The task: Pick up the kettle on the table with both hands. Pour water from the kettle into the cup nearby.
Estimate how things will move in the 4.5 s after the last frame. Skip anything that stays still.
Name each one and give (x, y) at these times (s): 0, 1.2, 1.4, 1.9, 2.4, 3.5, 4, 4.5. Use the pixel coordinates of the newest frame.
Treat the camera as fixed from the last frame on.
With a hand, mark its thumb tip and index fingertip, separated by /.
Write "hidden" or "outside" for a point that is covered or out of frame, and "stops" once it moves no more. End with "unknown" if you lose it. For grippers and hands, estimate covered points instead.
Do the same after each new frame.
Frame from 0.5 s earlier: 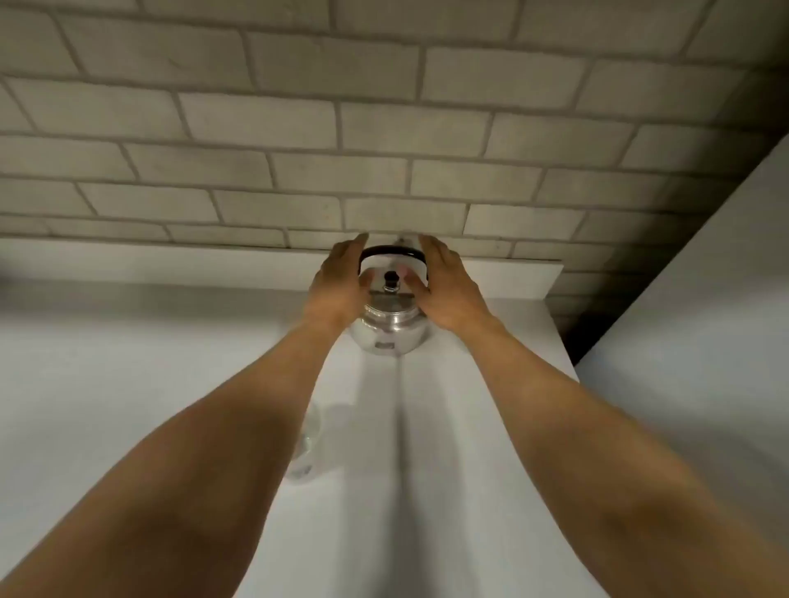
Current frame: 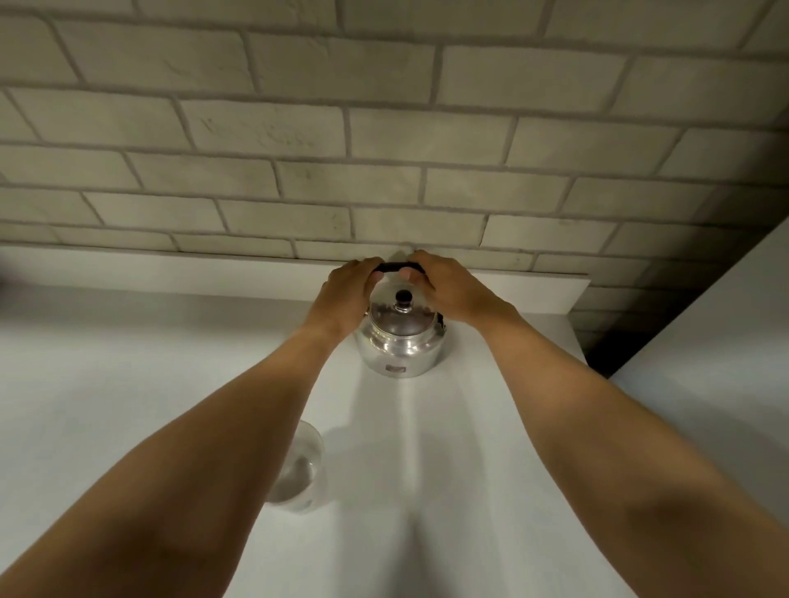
silver kettle with black handle: (402, 328) (442, 503) (435, 513) (410, 496) (414, 495) (426, 486) (432, 477) (432, 478)
left hand: (376, 270)/(382, 271) (436, 537)/(417, 456) (432, 530)/(408, 449) (398, 497)/(369, 429) (400, 498)/(365, 430) (402, 487)/(363, 417) stops
right hand: (403, 270)/(402, 275) (422, 413)/(442, 408) (388, 417)/(411, 396) (295, 411)/(329, 370) (251, 432)/(287, 390) (239, 433)/(292, 399) (238, 430)/(292, 397) (234, 427)/(296, 396)

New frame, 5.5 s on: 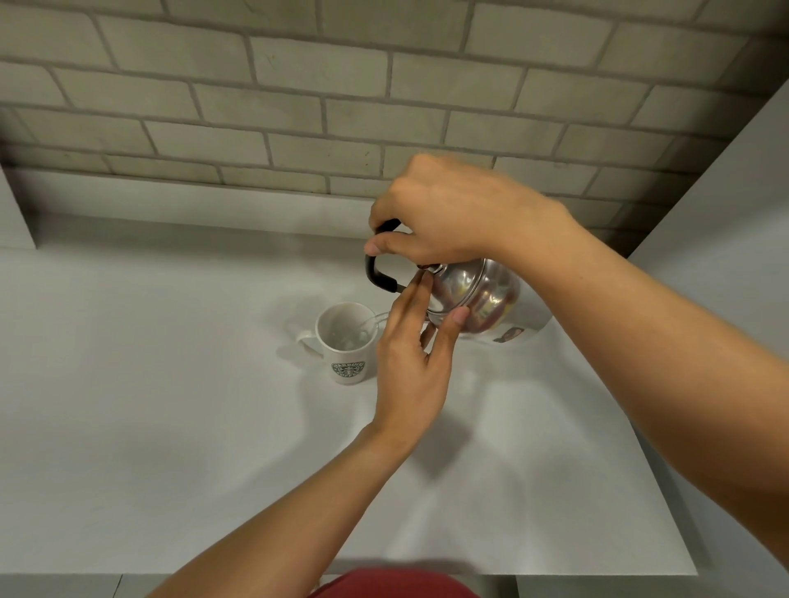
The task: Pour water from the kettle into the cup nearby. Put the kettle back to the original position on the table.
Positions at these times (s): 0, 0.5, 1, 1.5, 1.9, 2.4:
silver kettle with black handle: (478, 291) (464, 308) (472, 314) (457, 298) (441, 251) (427, 241)
left hand: (453, 308)/(423, 274) (447, 322)/(424, 283) (427, 258)/(414, 224) (430, 235)/(442, 225) (402, 212)/(420, 189) (397, 202)/(415, 184)
right hand: (361, 243)/(383, 235) (394, 237)/(397, 232) (465, 233)/(458, 230) (492, 245)/(483, 219) (478, 213)/(466, 216) (466, 211)/(452, 203)

